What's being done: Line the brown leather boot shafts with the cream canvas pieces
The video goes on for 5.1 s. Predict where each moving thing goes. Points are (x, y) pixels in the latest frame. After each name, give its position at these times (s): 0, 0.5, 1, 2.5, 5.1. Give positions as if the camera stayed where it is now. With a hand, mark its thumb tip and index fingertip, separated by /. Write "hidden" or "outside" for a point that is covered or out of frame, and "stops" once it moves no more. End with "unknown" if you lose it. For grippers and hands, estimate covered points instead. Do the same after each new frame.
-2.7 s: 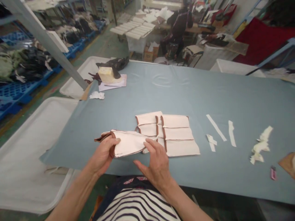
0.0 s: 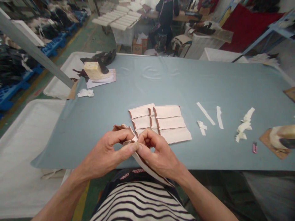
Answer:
cream canvas and brown leather boot shaft: (140, 155) (131, 156) (129, 157) (129, 178) hidden
left hand: (136, 143)/(130, 154) (131, 141)/(131, 152) (130, 137)/(130, 151) (127, 148)/(128, 165) unknown
right hand: (131, 146)/(141, 149) (133, 145)/(139, 147) (130, 154)/(130, 134) (134, 164)/(148, 167) (204, 125)/(206, 123)

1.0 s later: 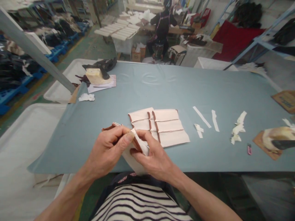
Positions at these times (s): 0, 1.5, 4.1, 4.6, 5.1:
cream canvas and brown leather boot shaft: (133, 153) (133, 171) hidden hidden (165, 136)
short white tape strip: (199, 131) (199, 131) (199, 131) (199, 129) (199, 122)
short white tape strip: (201, 129) (201, 129) (201, 129) (199, 124) (195, 120)
left hand: (134, 134)/(133, 148) (132, 144)/(131, 161) unknown
right hand: (133, 152)/(132, 134) (137, 158)/(150, 161) (201, 128)/(203, 126) (196, 122)/(197, 121) (197, 111)/(192, 116)

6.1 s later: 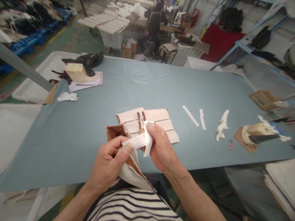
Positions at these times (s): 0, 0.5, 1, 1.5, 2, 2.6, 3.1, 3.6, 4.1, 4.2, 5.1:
cream canvas and brown leather boot shaft: (128, 161) (129, 162) (114, 154) (110, 159) (126, 166) (119, 162) (120, 165) (114, 160) (107, 156) (107, 156) (121, 155)
short white tape strip: (148, 138) (141, 144) (146, 156) (147, 141) (139, 145) (132, 155) (132, 154) (141, 154) (126, 156) (123, 157) (123, 151)
short white tape strip: (135, 142) (130, 138) (116, 133) hidden hidden hidden hidden hidden hidden hidden hidden
left hand: (135, 146)/(131, 154) (126, 138)/(124, 150) (101, 127)/(103, 134) (107, 135)/(109, 139) (140, 150)/(134, 161) (129, 151)/(123, 168) (134, 153)/(130, 162) (120, 179)/(113, 184) (105, 160)/(105, 167) (104, 154)/(105, 161) (114, 143)/(124, 150)
right hand: (146, 121)/(144, 132) (139, 140)/(136, 134) (148, 156)/(137, 140) (149, 136)/(147, 139) (142, 142)/(141, 142) (143, 157)/(143, 146) (134, 156)/(127, 155) (139, 147)/(139, 154) (124, 154)/(128, 160) (121, 154)/(126, 159) (128, 144)/(129, 154)

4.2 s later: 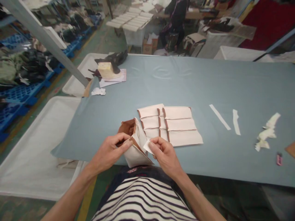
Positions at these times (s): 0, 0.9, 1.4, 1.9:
cream canvas and brown leather boot shaft: (134, 143) (153, 142) (148, 145) (146, 149)
short white tape strip: (148, 146) (155, 138) (150, 137) (147, 138)
left hand: (132, 141)/(132, 147) (146, 130)/(154, 138) (144, 132)/(152, 136) (140, 130)/(145, 143)
right hand: (148, 143)/(150, 149) (161, 133)/(161, 141) (155, 131)/(156, 138) (152, 133)/(154, 140)

